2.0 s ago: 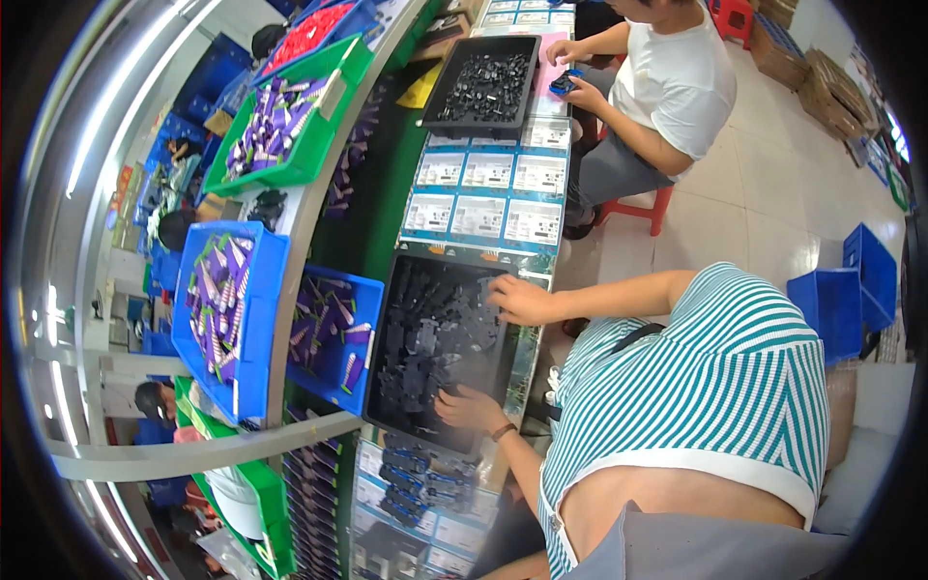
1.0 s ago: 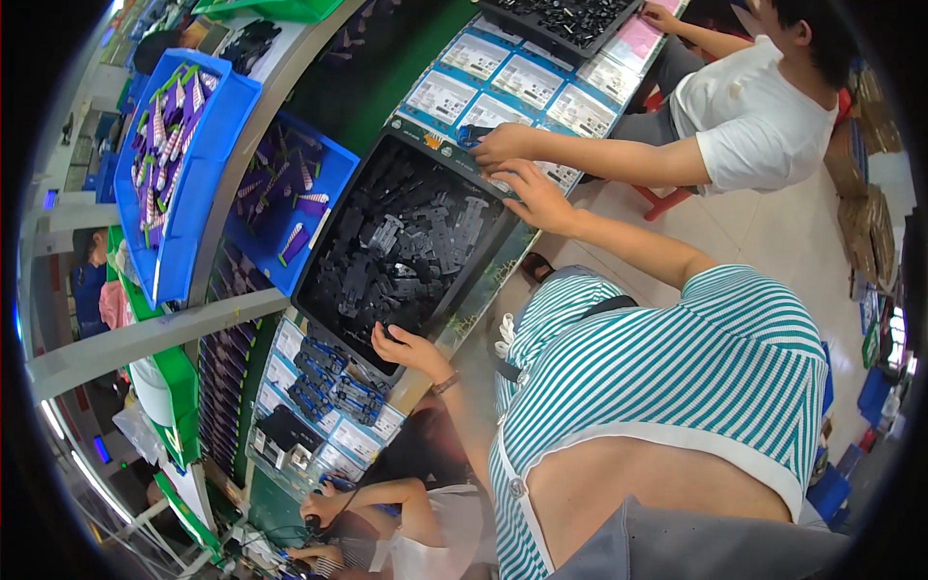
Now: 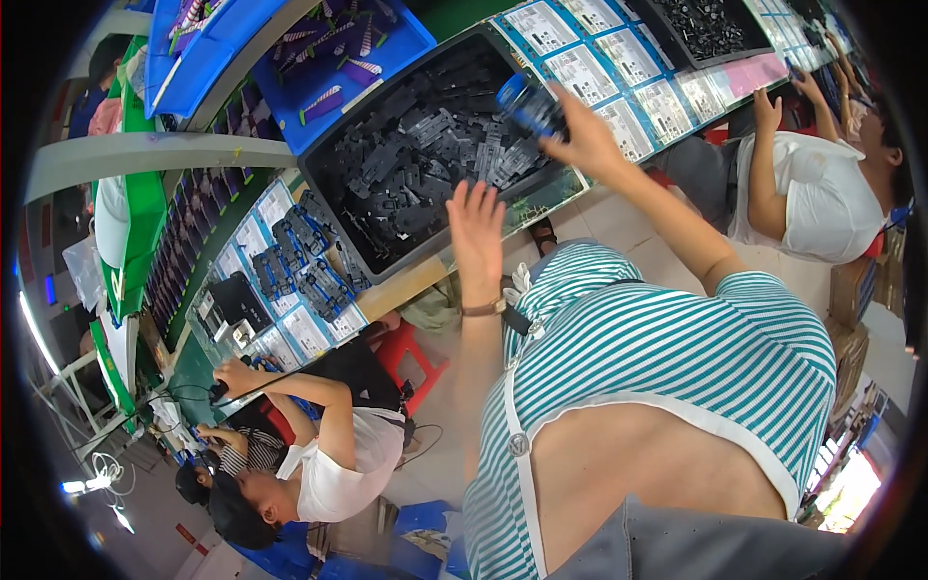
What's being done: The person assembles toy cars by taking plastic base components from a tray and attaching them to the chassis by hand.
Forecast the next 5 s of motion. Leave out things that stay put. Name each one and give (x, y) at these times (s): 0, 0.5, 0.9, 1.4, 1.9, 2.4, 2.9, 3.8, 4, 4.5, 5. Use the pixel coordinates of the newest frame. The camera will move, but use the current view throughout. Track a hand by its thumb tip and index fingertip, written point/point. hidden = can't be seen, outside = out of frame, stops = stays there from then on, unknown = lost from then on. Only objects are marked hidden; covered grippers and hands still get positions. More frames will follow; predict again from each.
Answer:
blue toy car body: (532, 110) (442, 238) (423, 265) (419, 259) (408, 274) (386, 282) (385, 286) (374, 313) (374, 310) (370, 327) (369, 298)
black plastic car base plate: hidden hidden hidden (477, 185) (444, 206) (391, 288) (385, 291) (374, 314) (373, 316) (373, 327) (368, 302)
left hand: (444, 205)/(467, 183) (399, 251)/(424, 213) (389, 277)/(407, 239) (377, 268)/(403, 225) (368, 279)/(394, 233) (361, 293)/(380, 237) (392, 260)/(381, 244) (379, 283)/(361, 264) (381, 283)/(363, 260) (341, 300)/(344, 270) (380, 272)/(382, 252)
right hand: (547, 143)/(554, 84) (490, 145)/(468, 135) (503, 127)/(497, 119) (499, 165)/(481, 160) (472, 197)/(451, 150) (434, 276)/(413, 230) (430, 278)/(400, 238) (430, 267)/(414, 248) (426, 272)/(413, 247) (425, 284)/(412, 254) (422, 262)/(413, 238)

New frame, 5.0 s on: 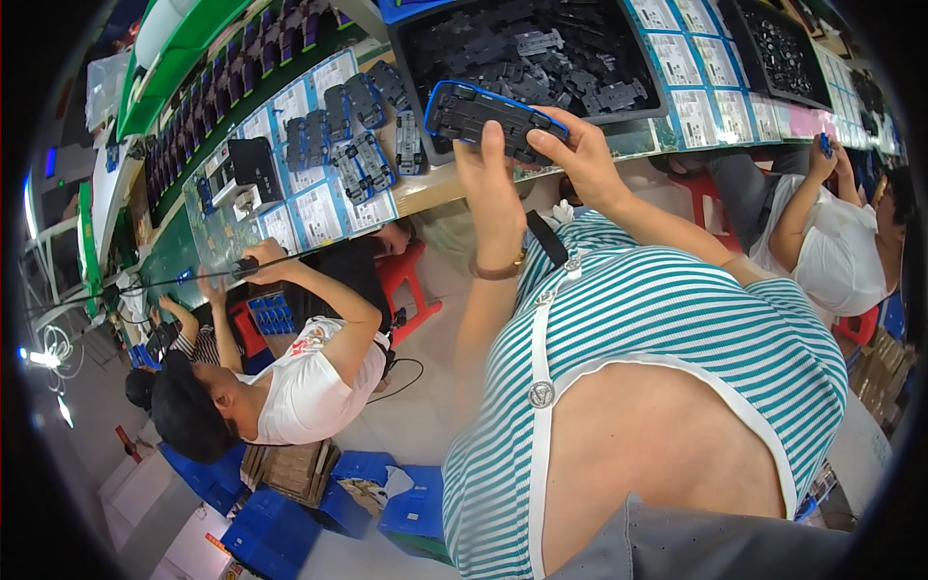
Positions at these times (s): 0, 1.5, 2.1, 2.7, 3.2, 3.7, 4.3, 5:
blue toy car body: (496, 123) (333, 196) (350, 176) (355, 167) stops
black plastic car base plate: (496, 126) (330, 194) (352, 174) (355, 166) stops
left hand: (483, 127)/(487, 112) (326, 192)/(324, 193) (339, 171)/(337, 173) (503, 114)/(465, 82) (583, 95)/(560, 51) (560, 88)/(551, 67) (478, 88)/(453, 87) (455, 96)/(438, 100)
right hand: (533, 135)/(521, 114) (535, 152)/(527, 133) (592, 157)/(590, 141) (610, 74)/(633, 59) (617, 78)/(633, 66) (616, 80)/(632, 73) (624, 78)/(639, 65) (618, 84)/(628, 68)

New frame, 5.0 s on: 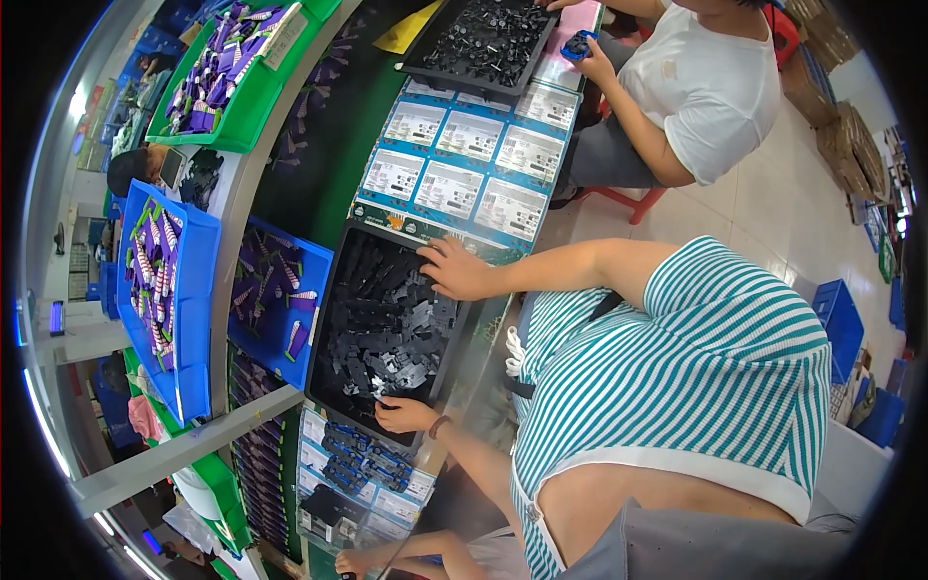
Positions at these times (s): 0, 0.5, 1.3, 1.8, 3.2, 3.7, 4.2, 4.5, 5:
blue toy car body: (579, 46) (579, 46) (579, 46) (579, 46) (405, 333) (402, 437) (383, 456) (389, 451) (393, 463)
black plastic car base plate: hidden hidden hidden hidden hidden (355, 293) (350, 365) (385, 386) (396, 463)
left hand: (381, 398)/(377, 405) (381, 399)/(379, 404) (382, 400)/(381, 403) (384, 401)/(384, 404) (389, 373)/(392, 331) (399, 458)/(393, 416) (374, 476)/(366, 436) (374, 477)/(366, 437) (385, 495)/(373, 452)
right hand: (435, 289)/(426, 271) (435, 289)/(426, 272) (436, 289)/(430, 274) (449, 280)/(435, 264) (428, 340)/(393, 316) (360, 286)/(363, 276) (370, 376)/(335, 348) (407, 390)/(365, 371) (420, 461)/(379, 449)

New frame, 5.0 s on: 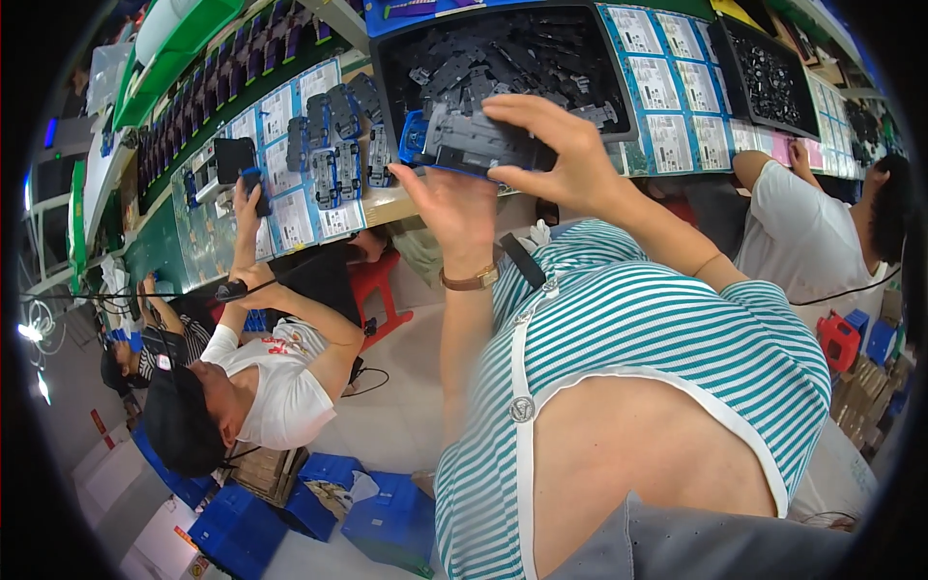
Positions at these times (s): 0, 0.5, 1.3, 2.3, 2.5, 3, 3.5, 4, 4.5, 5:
blue toy car body: (457, 142) (454, 148) (436, 154) (417, 162) (408, 161) (282, 202) (278, 145) hidden hidden hidden
black plastic car base plate: (481, 141) (457, 150) (437, 158) (412, 167) (400, 168) (295, 199) (288, 147) hidden hidden hidden
left hand: (385, 167)/(436, 116) (429, 155)/(437, 126) (410, 153)/(406, 129) (388, 163)/(394, 140) (394, 172)/(376, 155) (295, 195)/(290, 202) (284, 148)/(283, 151) (440, 118)/(423, 106) (446, 111)/(424, 107) (426, 120)/(408, 123)
right hand: (501, 169)/(497, 108) (472, 176)/(462, 123) (484, 150)/(466, 133) (444, 175)/(442, 144) (432, 178)/(432, 146) (506, 164)/(502, 146) (578, 191)/(582, 177) (591, 95)/(612, 80) (585, 94)/(607, 78) (580, 94)/(595, 83)

